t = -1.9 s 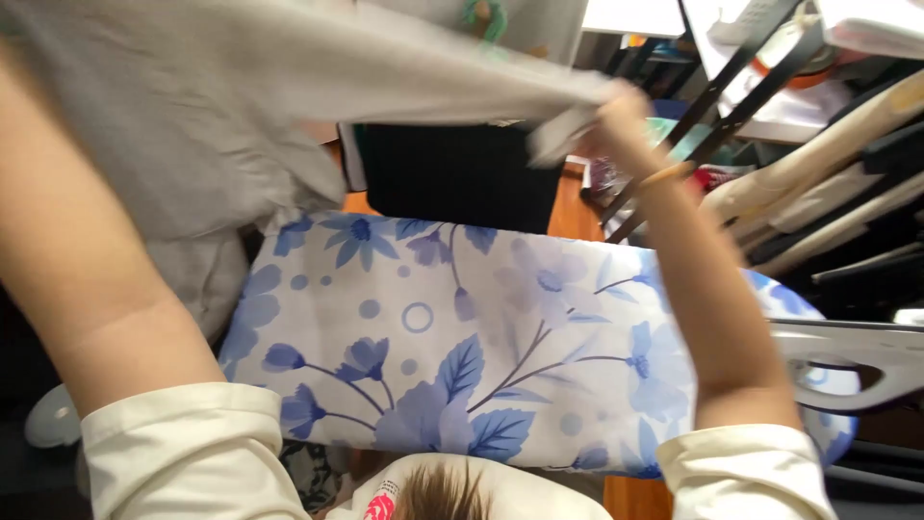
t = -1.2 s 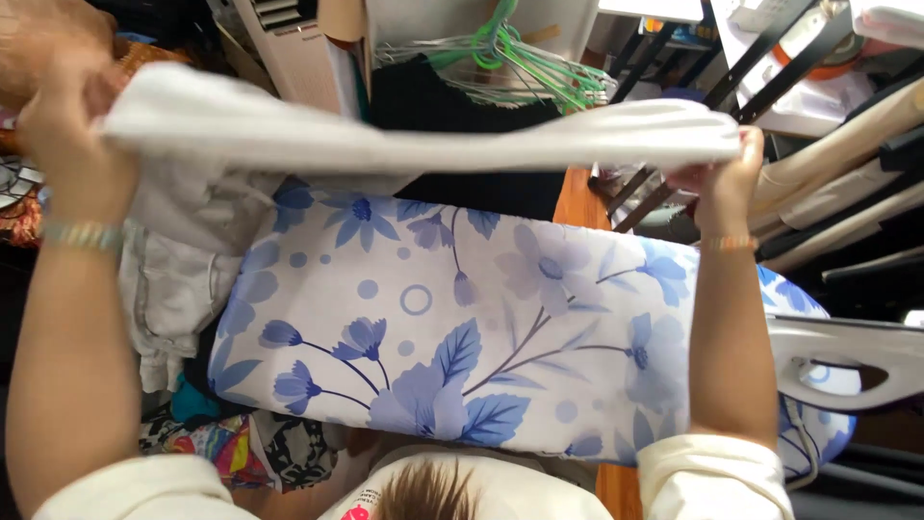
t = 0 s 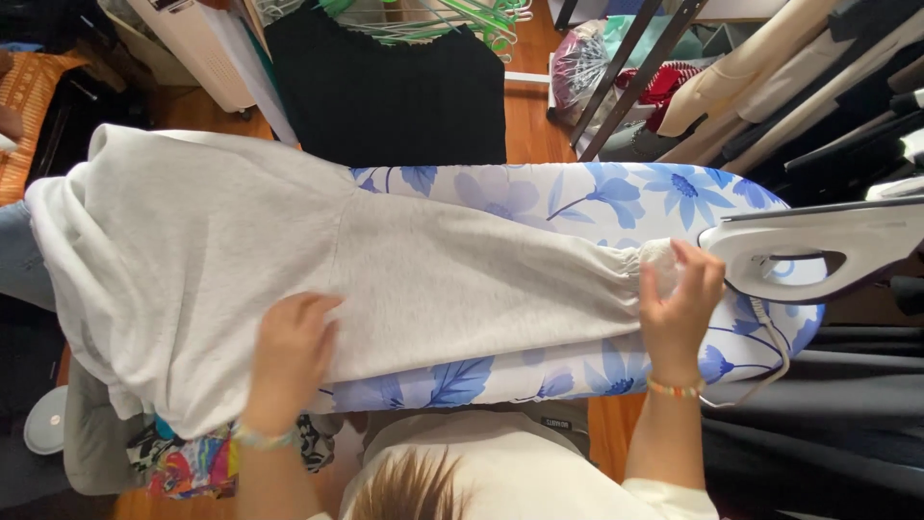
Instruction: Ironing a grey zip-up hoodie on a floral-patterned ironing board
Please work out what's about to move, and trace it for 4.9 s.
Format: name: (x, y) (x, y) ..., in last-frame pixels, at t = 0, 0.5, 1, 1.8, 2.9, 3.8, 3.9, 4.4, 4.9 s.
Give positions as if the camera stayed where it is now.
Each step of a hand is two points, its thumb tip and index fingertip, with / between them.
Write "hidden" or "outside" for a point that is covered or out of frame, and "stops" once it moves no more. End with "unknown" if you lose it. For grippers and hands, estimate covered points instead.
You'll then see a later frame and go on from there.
light grey hoodie: (289, 272) (294, 268) (290, 266) (284, 267) (295, 272) (308, 269) stops
left hand: (324, 323)/(331, 301) (400, 315)/(394, 273) (407, 321)/(401, 278) (422, 342)/(407, 287) (555, 341)/(580, 322) (604, 333)/(621, 312) (607, 334)/(626, 313) (595, 351)/(621, 318) (476, 382)/(509, 338)
right hand: (647, 264)/(674, 246) (631, 250)/(652, 260) (621, 257)/(632, 247) (538, 261)/(531, 231) (581, 223)/(601, 234) (607, 198)/(619, 205) (613, 193)/(626, 203) (595, 204)/(620, 212) (595, 207)/(620, 216)

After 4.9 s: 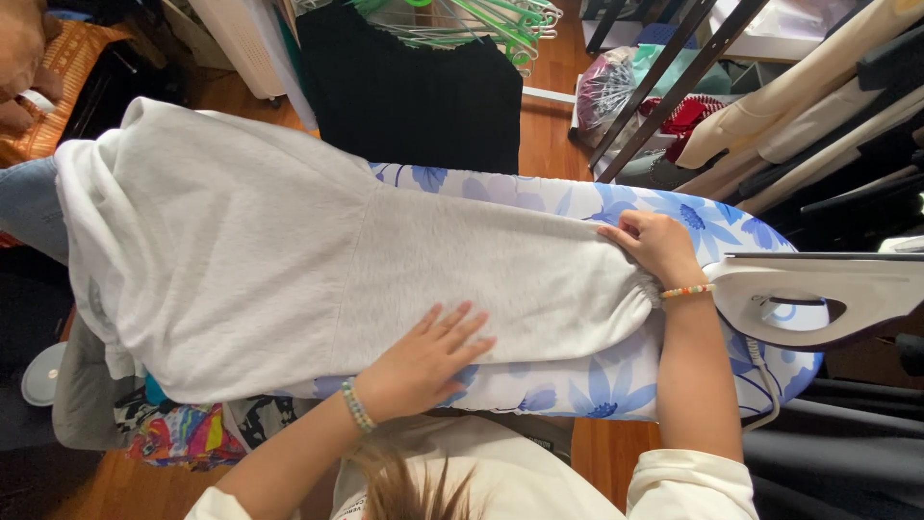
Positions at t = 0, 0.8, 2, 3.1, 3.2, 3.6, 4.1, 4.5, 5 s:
light grey hoodie: (310, 260) (306, 257) (305, 253) (298, 246) stops
white and purple iron: (811, 300) (811, 300) (811, 300) (790, 254) (726, 258) (437, 275) (431, 310) (424, 305) (422, 318)
left hand: (459, 388)/(497, 347) (431, 357)/(460, 335) (348, 317)/(345, 278) (323, 307)/(322, 270) stops
right hand: (600, 228)/(625, 241) (603, 224)/(633, 246) (546, 333)/(582, 272) (829, 274)/(842, 280) unknown

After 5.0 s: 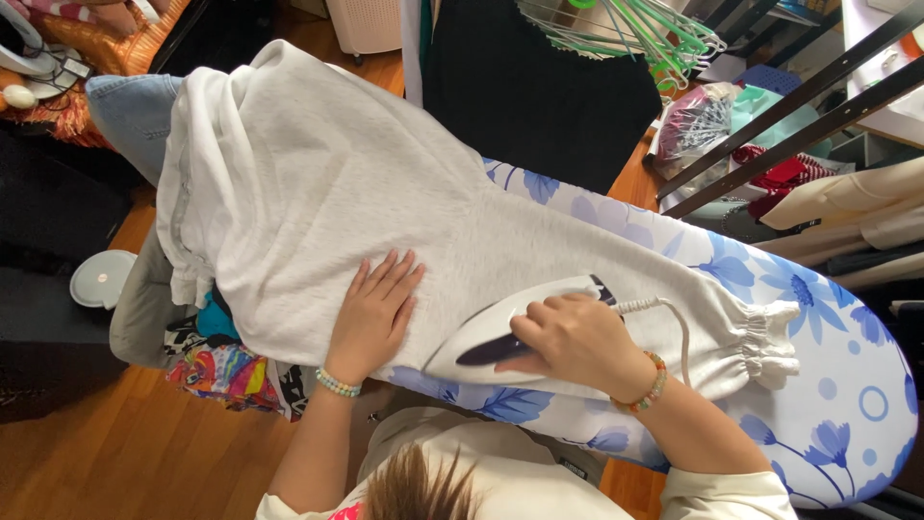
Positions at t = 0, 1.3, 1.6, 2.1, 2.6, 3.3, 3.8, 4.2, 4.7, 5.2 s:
white and purple iron: (520, 337) (548, 248) (547, 236) (543, 332) (594, 261) (584, 283) (572, 291) (566, 300) (563, 311) (571, 284)
right hand: (499, 362)/(530, 330) (537, 235)/(574, 232) (541, 223)/(577, 223) (530, 347)/(557, 319) (592, 251)/(633, 247) (569, 282)/(616, 273) (563, 293)/(606, 274) (551, 305)/(592, 285) (549, 319)/(590, 295) (553, 286)/(599, 275)

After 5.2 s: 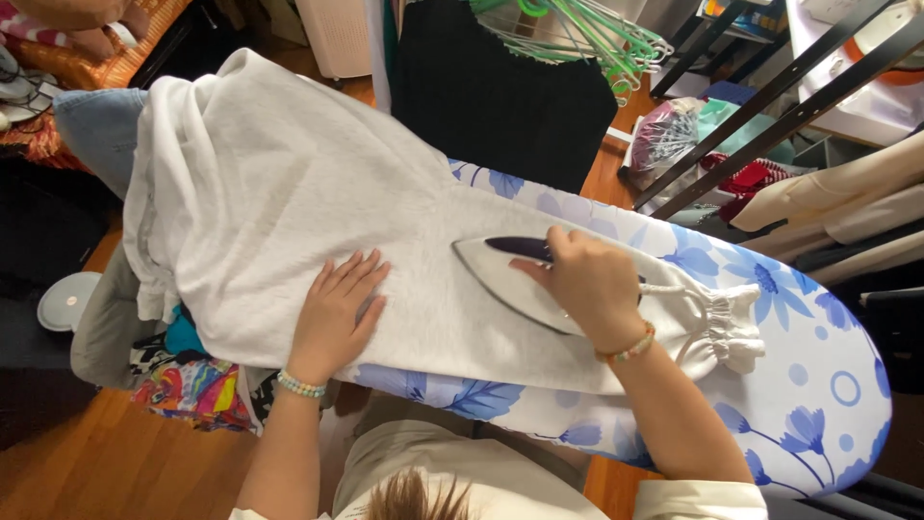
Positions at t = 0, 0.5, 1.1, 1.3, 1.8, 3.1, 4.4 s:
white and purple iron: (534, 276) (497, 326) (478, 338) (504, 275) (536, 311) (598, 275) (622, 332)
left hand: (385, 297)/(391, 266) (382, 300)/(389, 268) (377, 297)/(390, 270) (378, 298)/(389, 271) (386, 302)/(395, 271) (442, 330)/(442, 287) (443, 332)/(446, 286)
right hand: (514, 276)/(557, 262) (480, 335)/(518, 309) (462, 357)/(492, 320) (493, 276)/(532, 254) (535, 317)/(571, 289) (609, 248)/(634, 261) (636, 302)/(661, 328)

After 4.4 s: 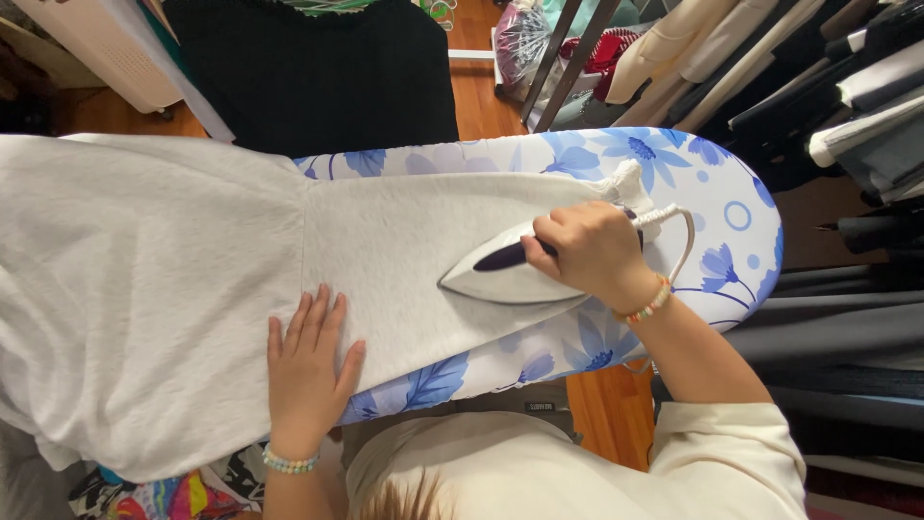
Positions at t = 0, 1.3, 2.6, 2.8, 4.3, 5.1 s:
white and purple iron: (527, 263) (587, 252) (621, 323) (625, 308) (610, 324) (592, 299)
right hand: (528, 230)/(559, 243) (585, 239)/(628, 235) (617, 312)/(668, 317) (620, 293)/(673, 307) (603, 324)/(656, 319) (595, 300)/(643, 287)

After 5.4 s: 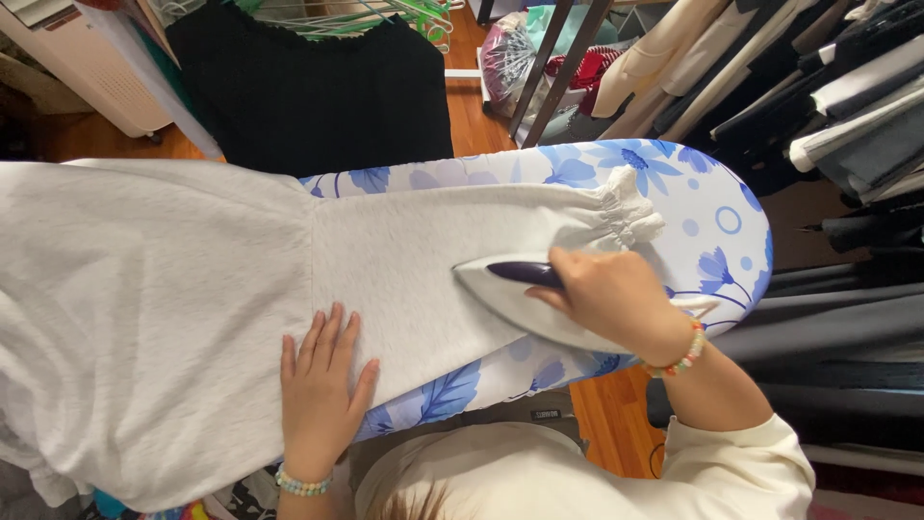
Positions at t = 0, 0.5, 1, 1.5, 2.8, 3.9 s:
white and purple iron: (543, 295) (533, 241) (554, 351) (559, 234) (462, 311) (394, 238)
left hand: (374, 363)/(356, 315) (375, 364)/(357, 316) (375, 364)/(357, 316) (374, 364)/(354, 316) (344, 369)/(332, 314) (297, 366)/(268, 325)
right hand: (532, 291)/(573, 275) (521, 230)/(562, 222) (550, 362)/(590, 338) (547, 224)/(587, 215) (455, 313)/(472, 283) (367, 237)/(398, 208)

